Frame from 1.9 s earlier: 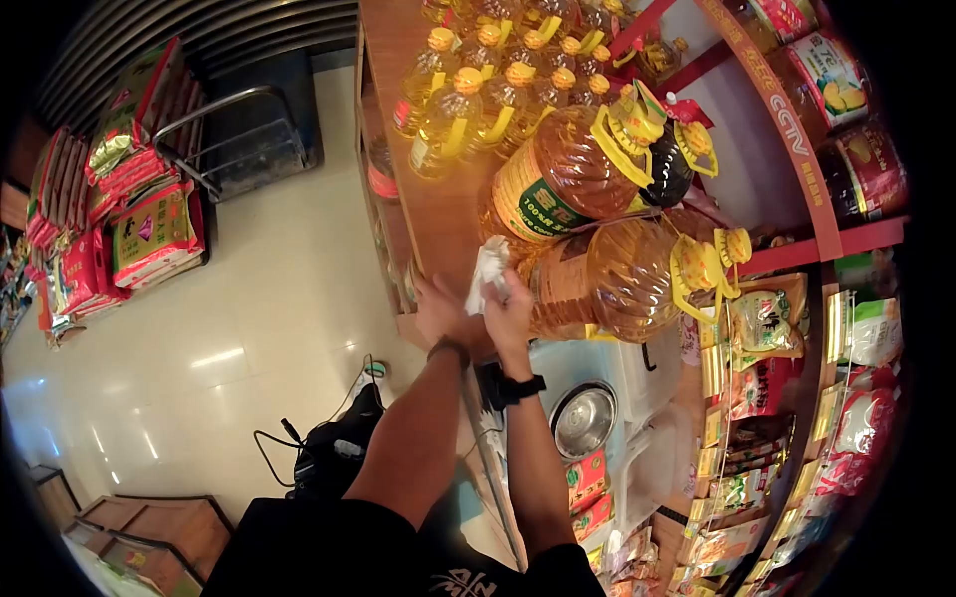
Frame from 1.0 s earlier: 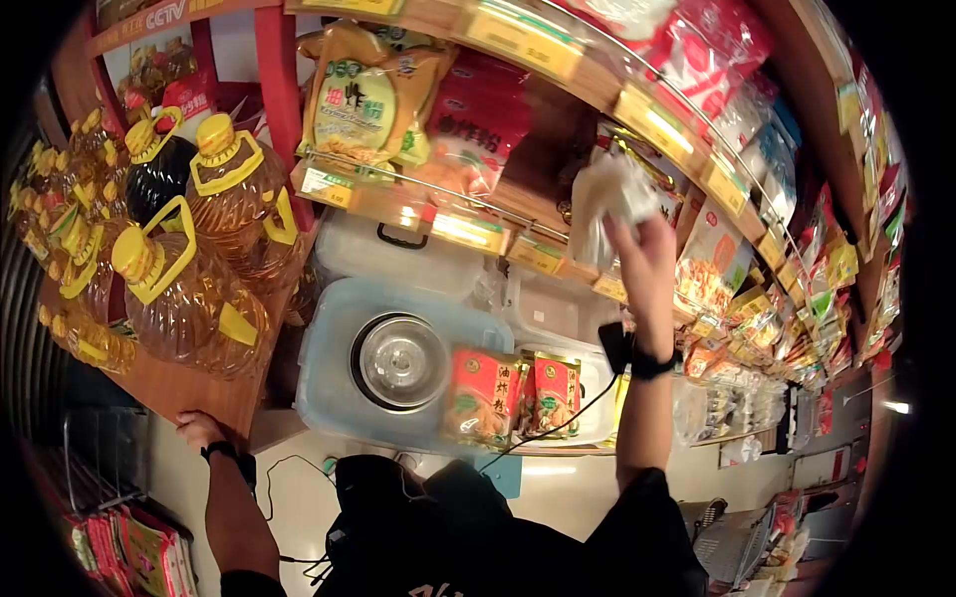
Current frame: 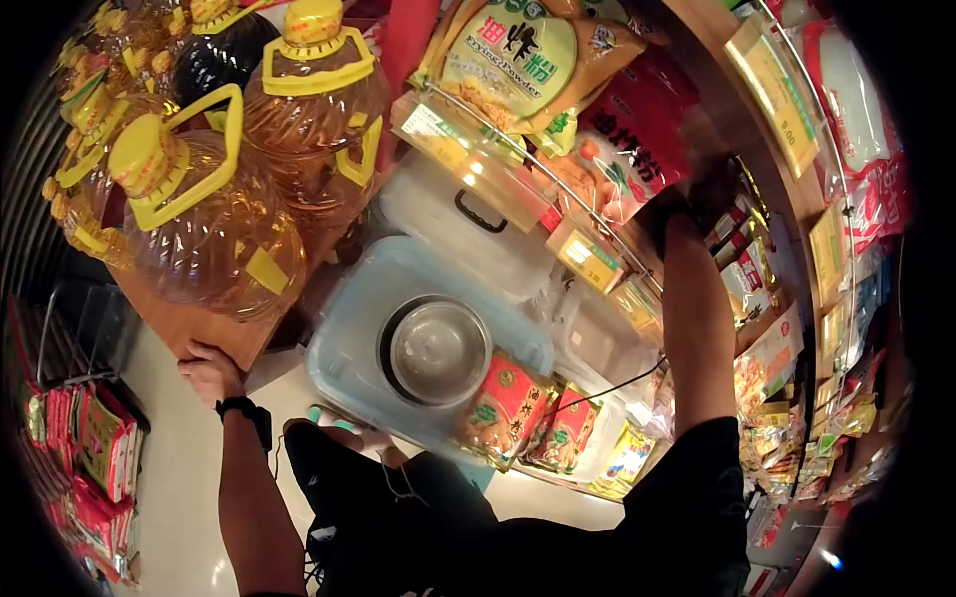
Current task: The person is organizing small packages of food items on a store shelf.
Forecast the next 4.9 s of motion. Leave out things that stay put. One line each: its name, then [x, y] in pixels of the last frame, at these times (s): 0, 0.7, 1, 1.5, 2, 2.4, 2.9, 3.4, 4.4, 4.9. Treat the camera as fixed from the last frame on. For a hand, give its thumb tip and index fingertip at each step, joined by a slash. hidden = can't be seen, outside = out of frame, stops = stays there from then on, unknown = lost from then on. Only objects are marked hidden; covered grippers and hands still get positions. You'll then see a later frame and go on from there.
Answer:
crumpled white tissue: hidden hidden [644, 202] [637, 240] [693, 236] [686, 217] hidden hidden [641, 220] [649, 245]
right hand: [674, 165]/[678, 157] [652, 194]/[650, 186] [649, 220]/[640, 203] [654, 264]/[637, 249] [698, 247]/[695, 225] [690, 230]/[690, 209] [680, 178]/[682, 168] [692, 170]/[695, 157] [660, 240]/[649, 223] [664, 284]/[655, 271]

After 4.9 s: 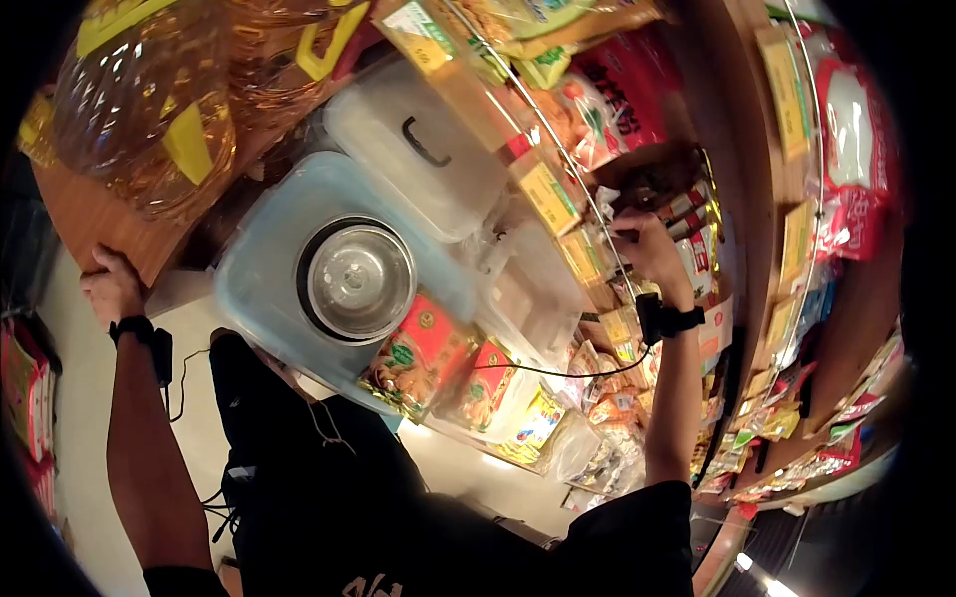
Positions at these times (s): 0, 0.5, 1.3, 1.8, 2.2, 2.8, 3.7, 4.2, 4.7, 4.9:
right hand: [615, 243]/[608, 229] [616, 187]/[608, 176] [606, 126]/[605, 118] [614, 132]/[613, 124] [607, 162]/[602, 152] [605, 208]/[596, 199] [600, 139]/[608, 134] [615, 144]/[620, 137] [616, 152]/[617, 141] [608, 162]/[605, 144]

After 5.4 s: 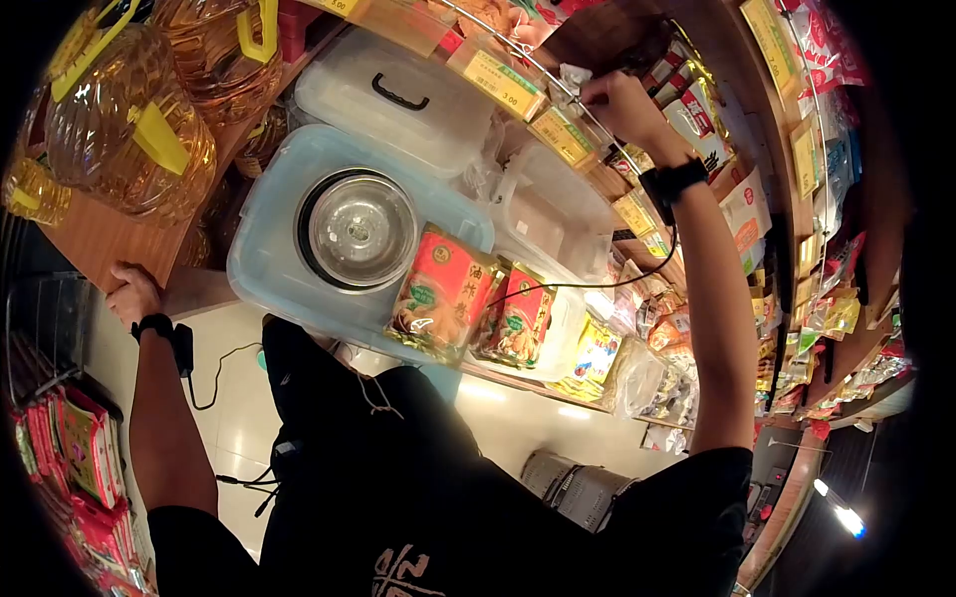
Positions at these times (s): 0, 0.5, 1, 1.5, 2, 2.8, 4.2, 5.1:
crumpled white tissue: [574, 79] [575, 79] hidden hidden hidden [553, 66] [76, 263] [115, 243]
left hand: [117, 260]/[116, 300] [118, 259]/[116, 301] [118, 261]/[119, 301] [119, 257]/[117, 301] [115, 260]/[115, 299] [116, 267]/[119, 303] [131, 275]/[134, 291] [114, 267]/[114, 296]
right hand: [595, 110]/[585, 101] [599, 91]/[579, 67] [593, 41]/[580, 28] [598, 40]/[591, 29] [602, 38]/[599, 29] [569, 82]/[546, 75] [97, 271]/[85, 261] [341, 360]/[326, 330]

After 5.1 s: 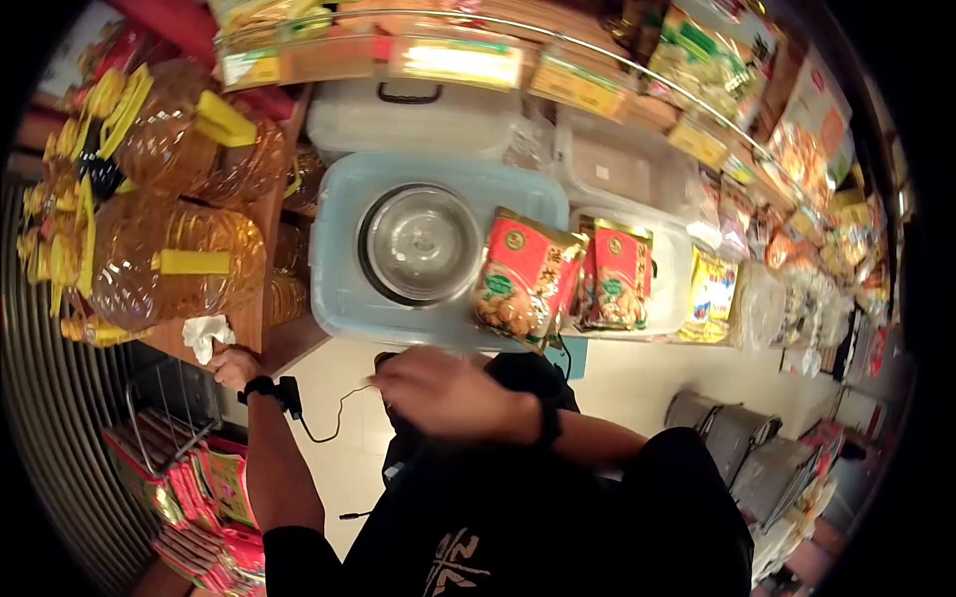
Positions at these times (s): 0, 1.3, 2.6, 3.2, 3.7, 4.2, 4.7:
red and gold frying powder packet: [527, 278] [551, 285] outside hidden hidden outside outside
left hand: [211, 350]/[221, 370] [237, 369]/[249, 363] outside outside outside outside [602, 263]/[591, 243]
right hand: [405, 397]/[381, 378] [551, 318]/[549, 305] outside outside outside outside [721, 284]/[721, 260]

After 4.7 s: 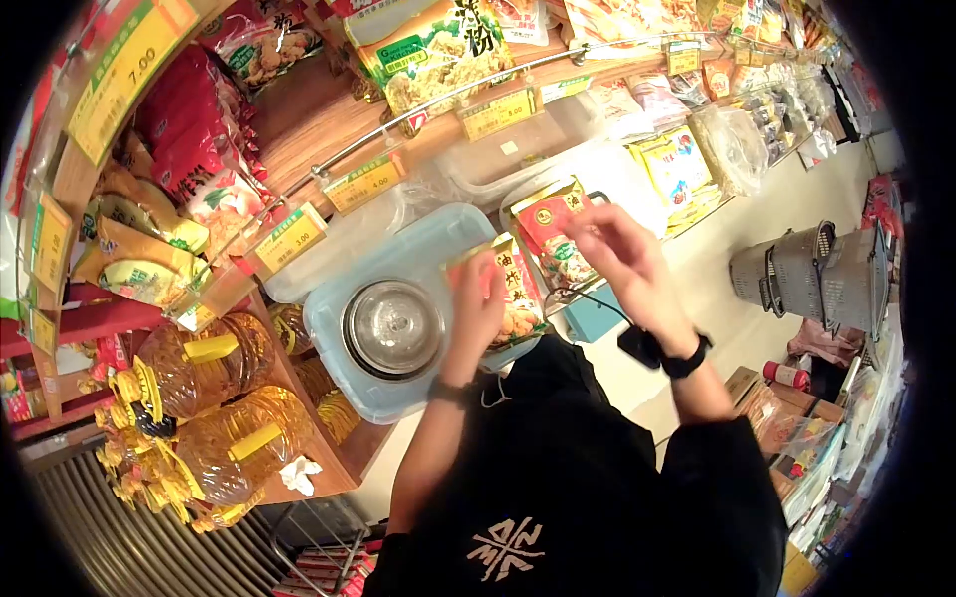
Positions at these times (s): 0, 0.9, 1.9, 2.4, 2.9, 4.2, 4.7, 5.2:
red and gold frying powder packet: [508, 293] [520, 311] [270, 79] [252, 62] [247, 29] [266, 77] [263, 62] [263, 62]
left hand: [503, 270]/[489, 257] [496, 324]/[493, 317] [273, 138]/[223, 136] [301, 121]/[289, 120] [266, 61]/[257, 55] [283, 83]/[285, 67] [472, 213]/[471, 196] [562, 290]/[548, 276]
right hand: [573, 245]/[562, 221] [534, 335]/[531, 316] [280, 49]/[278, 47] [258, 43]/[259, 35] [268, 70]/[235, 66] [244, 63]/[251, 59] [598, 264]/[582, 256] [576, 314]/[587, 311]

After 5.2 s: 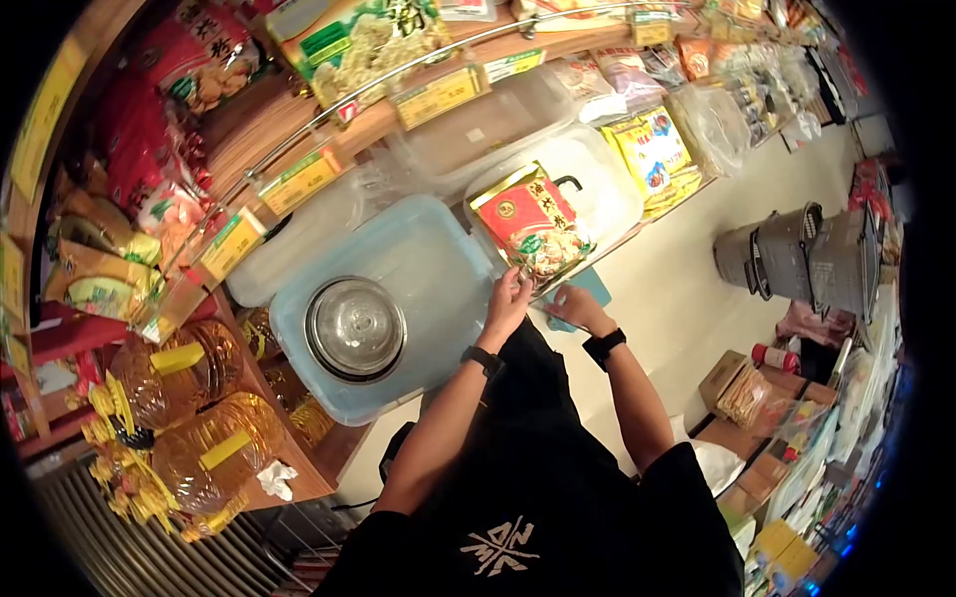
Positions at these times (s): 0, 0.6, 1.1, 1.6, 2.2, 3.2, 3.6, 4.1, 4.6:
red and gold frying powder packet: [530, 225] [525, 219] [556, 262] [489, 239] [219, 68] [201, 74] [201, 82] [196, 66] [199, 67]
left hand: [530, 282]/[516, 267] [538, 254]/[528, 245] [533, 297]/[532, 280] [454, 303]/[458, 271] [220, 146]/[176, 150] [247, 126]/[227, 113] [248, 123]/[227, 112] [233, 106]/[219, 107] [487, 274]/[476, 256]
right hand: [546, 306]/[559, 302] [561, 241]/[579, 223] [560, 312]/[558, 292] [509, 293]/[510, 256] [228, 60]/[229, 61] [182, 111]/[184, 119] [184, 102]/[181, 108] [570, 274]/[561, 268] [551, 264]/[574, 237]

